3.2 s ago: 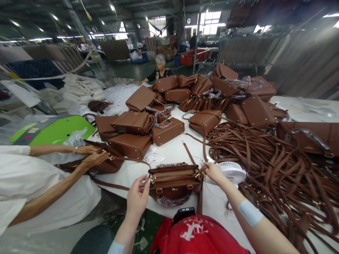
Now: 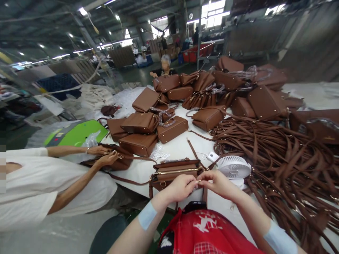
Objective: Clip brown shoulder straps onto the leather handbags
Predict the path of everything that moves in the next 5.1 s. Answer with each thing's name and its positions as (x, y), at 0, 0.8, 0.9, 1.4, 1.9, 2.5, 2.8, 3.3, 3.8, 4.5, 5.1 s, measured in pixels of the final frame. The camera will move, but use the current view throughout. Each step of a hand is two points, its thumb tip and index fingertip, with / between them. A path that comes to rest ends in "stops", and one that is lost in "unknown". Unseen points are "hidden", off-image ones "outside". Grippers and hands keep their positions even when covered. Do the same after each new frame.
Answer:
brown leather handbag: (176, 175) (181, 178) (181, 177) (184, 177) (184, 179) (183, 179) (177, 176) (176, 176) (176, 176) (177, 179) (178, 179)
brown shoulder strap: (204, 192) (212, 187) (211, 186) (211, 185) (211, 188) (210, 186) (206, 180) (209, 176) (197, 184) (202, 184) (200, 182)
left hand: (197, 181)/(197, 189) (204, 160)/(200, 163) (205, 159)/(200, 163) (204, 165)/(200, 166) (203, 171)/(201, 171) (203, 168)/(201, 164) (197, 162)/(196, 161) (209, 195)/(213, 190) (185, 178)/(188, 178) (159, 181)/(163, 180) (148, 188)/(152, 187)
right hand: (198, 183)/(198, 184) (203, 171)/(204, 170) (203, 173)/(204, 170) (204, 171)/(205, 172) (206, 173)/(206, 175) (204, 173)/(206, 171) (201, 169)/(200, 167) (201, 166)/(199, 167) (200, 168)/(200, 168) (198, 168)/(198, 167) (197, 167)/(200, 167)

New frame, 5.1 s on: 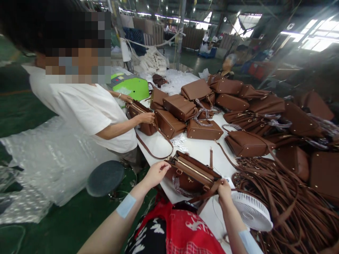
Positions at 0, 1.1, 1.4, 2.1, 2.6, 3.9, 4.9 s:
brown leather handbag: (193, 179) (196, 168) outside hidden hidden hidden hidden
brown leather handbag: (142, 118) hidden hidden hidden (186, 178) (201, 175) (201, 175)
brown shoulder strap: (208, 195) (214, 210) (237, 149) hidden hidden hidden hidden
right hand: (214, 182)/(216, 184) (214, 171)/(213, 173) outside (286, 236)/(278, 241) (207, 182)/(208, 179) outside outside

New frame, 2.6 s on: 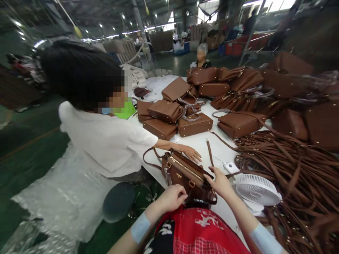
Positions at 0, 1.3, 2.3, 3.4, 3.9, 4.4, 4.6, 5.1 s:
brown leather handbag: (186, 178) (195, 171) (195, 171) hidden hidden (181, 166) (180, 177) (194, 170)
brown shoulder strap: hidden outside (301, 247) hidden hidden (190, 161) (182, 165) (191, 181)
left hand: (187, 197)/(186, 198) (210, 205)/(206, 204) (242, 228)/(246, 211) unknown
right hand: (206, 175)/(207, 172) outside outside unknown

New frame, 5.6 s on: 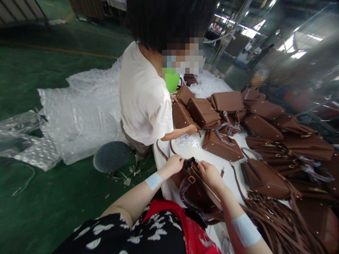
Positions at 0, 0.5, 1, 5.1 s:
brown leather handbag: (200, 190) (199, 190) (197, 190) outside
brown shoulder strap: (218, 215) (229, 206) (240, 192) hidden
left hand: (183, 159)/(183, 162) (182, 160)/(183, 161) (174, 166)/(174, 169) outside
right hand: (200, 164)/(199, 170) (214, 167)/(213, 174) (255, 176)/(248, 178) unknown

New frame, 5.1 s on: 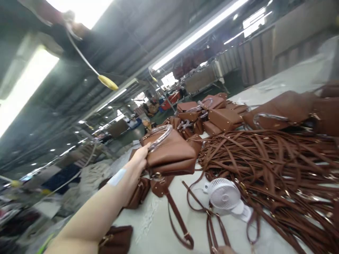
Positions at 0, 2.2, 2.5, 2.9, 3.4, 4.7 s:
brown leather handbag: hidden (155, 173) (159, 179) (164, 186) (173, 230) (161, 246)
left hand: (153, 142)/(155, 144) (139, 177)/(140, 178) unknown

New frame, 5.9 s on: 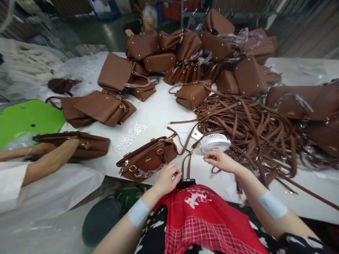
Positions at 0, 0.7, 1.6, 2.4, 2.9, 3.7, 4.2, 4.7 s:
brown shoulder strap: (186, 162) (187, 163) (178, 158) (158, 170) (159, 168) (164, 165) (162, 167) (165, 165)
left hand: (179, 174)/(180, 176) (212, 178)/(210, 179) (161, 180)/(161, 181) (116, 177)/(117, 175) (118, 178)/(118, 177) (120, 179)/(120, 179) (118, 183)/(117, 183) (123, 178)/(123, 176)
right hand: (205, 160)/(203, 161) (236, 196)/(234, 200) (170, 177)/(166, 178) (112, 170)/(120, 168) (116, 172)/(120, 171) (115, 175)/(121, 173) (114, 173)/(120, 172) (116, 175)/(122, 175)

